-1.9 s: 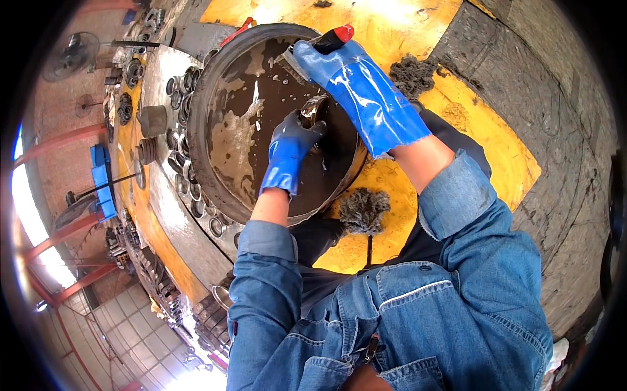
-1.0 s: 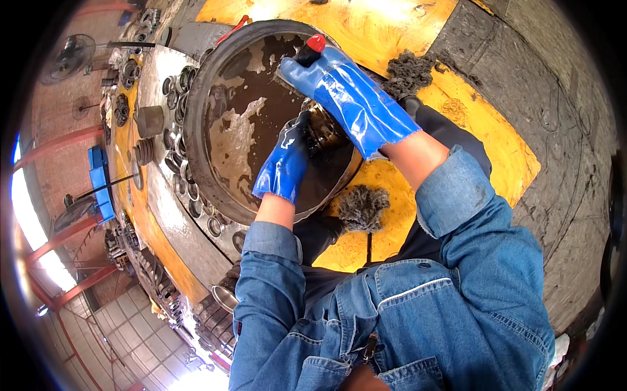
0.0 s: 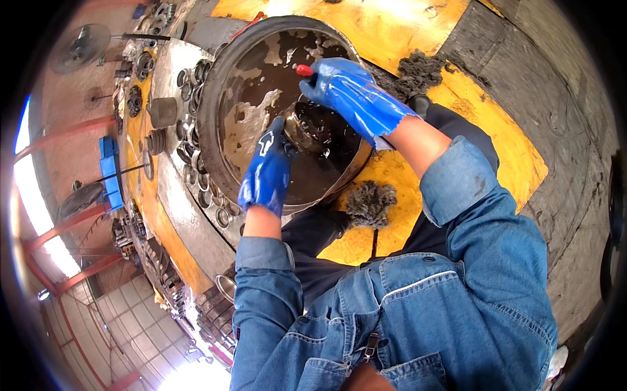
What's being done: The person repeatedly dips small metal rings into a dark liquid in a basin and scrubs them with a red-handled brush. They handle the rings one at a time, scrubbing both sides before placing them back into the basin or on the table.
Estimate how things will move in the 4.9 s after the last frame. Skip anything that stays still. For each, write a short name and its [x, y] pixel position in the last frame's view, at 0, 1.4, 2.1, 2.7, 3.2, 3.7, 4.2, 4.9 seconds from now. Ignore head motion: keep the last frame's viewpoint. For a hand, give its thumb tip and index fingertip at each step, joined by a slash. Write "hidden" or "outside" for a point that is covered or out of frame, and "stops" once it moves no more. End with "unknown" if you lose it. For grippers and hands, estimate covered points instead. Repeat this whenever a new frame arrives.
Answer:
red and black handled brush: [312, 76] [279, 152] [314, 119] [295, 128] [296, 138] [290, 143] [310, 118] [312, 118]
metal bearing ring: [308, 127] [296, 172] [294, 161] [296, 164] [293, 165] [292, 167] [301, 153] [295, 160]
left hand: [285, 131]/[289, 122] [307, 183]/[297, 166] [300, 179]/[285, 168] [300, 181]/[285, 170] [300, 182]/[288, 172] [299, 181]/[286, 172] [295, 161]/[288, 151] [295, 182]/[281, 176]
right hand: [299, 85]/[313, 84] [262, 174]/[275, 162] [310, 125]/[324, 117] [282, 143]/[294, 138] [280, 155]/[286, 146] [276, 158]/[284, 151] [304, 125]/[316, 121] [294, 130]/[314, 127]

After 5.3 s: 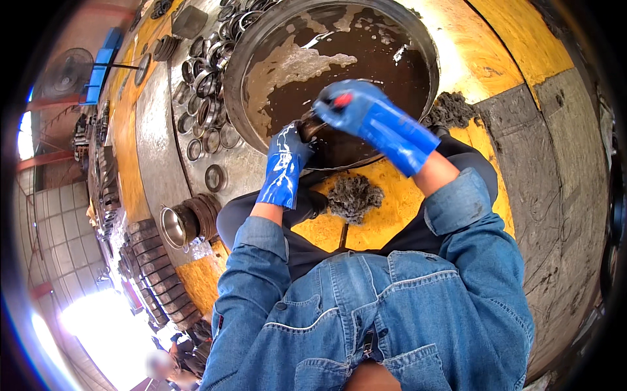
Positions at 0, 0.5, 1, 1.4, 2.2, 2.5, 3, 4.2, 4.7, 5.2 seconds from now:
red and black handled brush: [331, 106] [334, 103] [336, 106] [366, 98] [361, 95] [320, 126] [315, 128] [359, 97] stops
metal bearing ring: [312, 127] [312, 127] [311, 130] [338, 118] [320, 124] [310, 145] hidden [319, 123] [318, 125] [336, 118]
left hand: [312, 139]/[305, 126] [314, 140]/[305, 128] [317, 139]/[306, 126] [329, 125]/[322, 102] [319, 138]/[305, 123] [317, 141]/[308, 125] [316, 139]/[307, 126] [318, 143]/[305, 126] [319, 143]/[307, 128] [329, 128]/[319, 105]
right hand: [319, 108]/[327, 104] [316, 108]/[323, 105] [315, 110]/[326, 109] [355, 100]/[366, 109] [346, 97]/[355, 102] [310, 121]/[315, 114] [306, 126]/[314, 119] [343, 100]/[351, 102] [330, 101]/[336, 102] [357, 104]/[364, 102]

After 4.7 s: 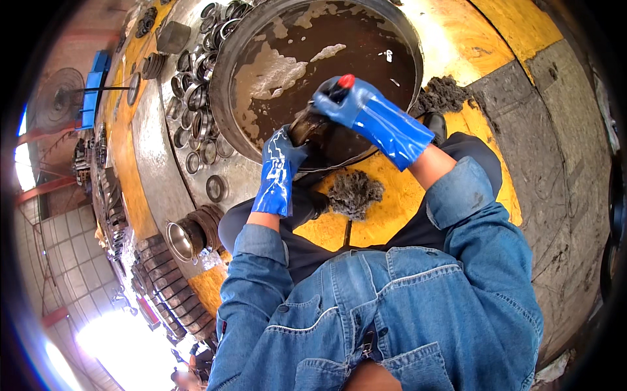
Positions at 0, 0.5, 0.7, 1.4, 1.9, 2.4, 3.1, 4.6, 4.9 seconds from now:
red and black handled brush: [336, 94] [341, 95] [353, 84] [333, 87] [320, 103] [346, 88] [307, 119] [341, 91] [331, 76]
metal bearing ring: [307, 126] [324, 117] [320, 117] [305, 126] [303, 132] [315, 118] [295, 133] [329, 115] [299, 127]
left hand: [309, 144]/[296, 131] [318, 128]/[306, 106] [319, 125]/[304, 106] [313, 142]/[297, 126] [311, 144]/[298, 126] [317, 129]/[303, 109] [312, 140]/[297, 122] [317, 114]/[315, 101] [305, 140]/[290, 116]
right hand: [313, 102]/[321, 102] [343, 101]/[351, 98] [344, 89]/[355, 90] [312, 97]/[326, 101] [303, 112]/[310, 108] [334, 93]/[346, 99] [302, 115]/[309, 110] [338, 96]/[343, 95] [315, 85]/[323, 89]

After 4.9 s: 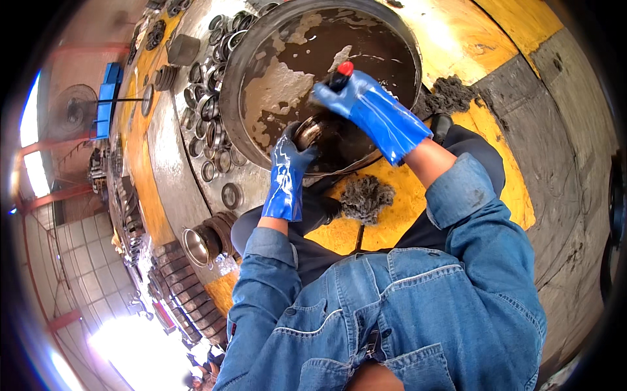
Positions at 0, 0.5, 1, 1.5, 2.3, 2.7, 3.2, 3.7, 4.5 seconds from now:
red and black handled brush: [336, 83] [340, 91] [328, 106] [321, 110] [356, 91] [313, 118] [314, 118] [350, 92] [326, 100]
metal bearing ring: [310, 133] [318, 129] [315, 133] [311, 138] [330, 122] [309, 143] [310, 143] [322, 126] [310, 138]
left hand: [316, 146]/[301, 123] [320, 148]/[302, 123] [319, 149]/[303, 125] [320, 149]/[304, 125] [325, 133]/[314, 108] [318, 152]/[304, 128] [318, 149]/[306, 128] [321, 144]/[301, 115] [319, 150]/[301, 126]
right hand: [320, 92]/[329, 96] [321, 102]/[330, 98] [312, 114]/[316, 108] [301, 121]/[311, 117] [350, 94]/[360, 96] [303, 121]/[314, 116] [302, 121]/[317, 118] [342, 99]/[352, 101] [312, 104]/[330, 114]

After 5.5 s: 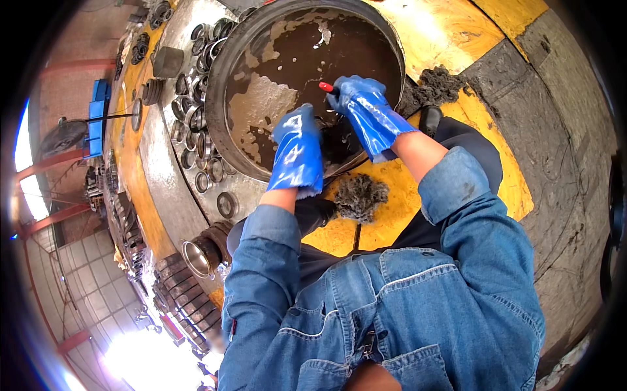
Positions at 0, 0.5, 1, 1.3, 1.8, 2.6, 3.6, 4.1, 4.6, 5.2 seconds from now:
red and black handled brush: [335, 93] [308, 100] [332, 94] [293, 117] [331, 91] [310, 134] [299, 129] [323, 102] [310, 130] [313, 119]
metal bearing ring: [322, 125] [299, 143] [298, 142] [300, 148] [300, 141] [296, 143] [292, 145] [301, 138] [297, 136] [296, 143]
left hand: [309, 132]/[305, 117] [304, 156]/[286, 136] [293, 145]/[291, 141] [287, 154]/[288, 137] [295, 140]/[292, 136] [287, 132]/[291, 133] [289, 134]/[290, 136] [299, 140]/[276, 141] [300, 137]/[280, 135] [291, 133]/[288, 131]
right hand: [329, 101]/[338, 98] [289, 108]/[307, 114] [319, 97]/[331, 97] [278, 126]/[284, 124] [313, 98]/[323, 103] [305, 139]/[304, 130] [301, 143]/[311, 141] [311, 115]/[328, 115] [310, 141]/[320, 134] [311, 136]/[319, 141]

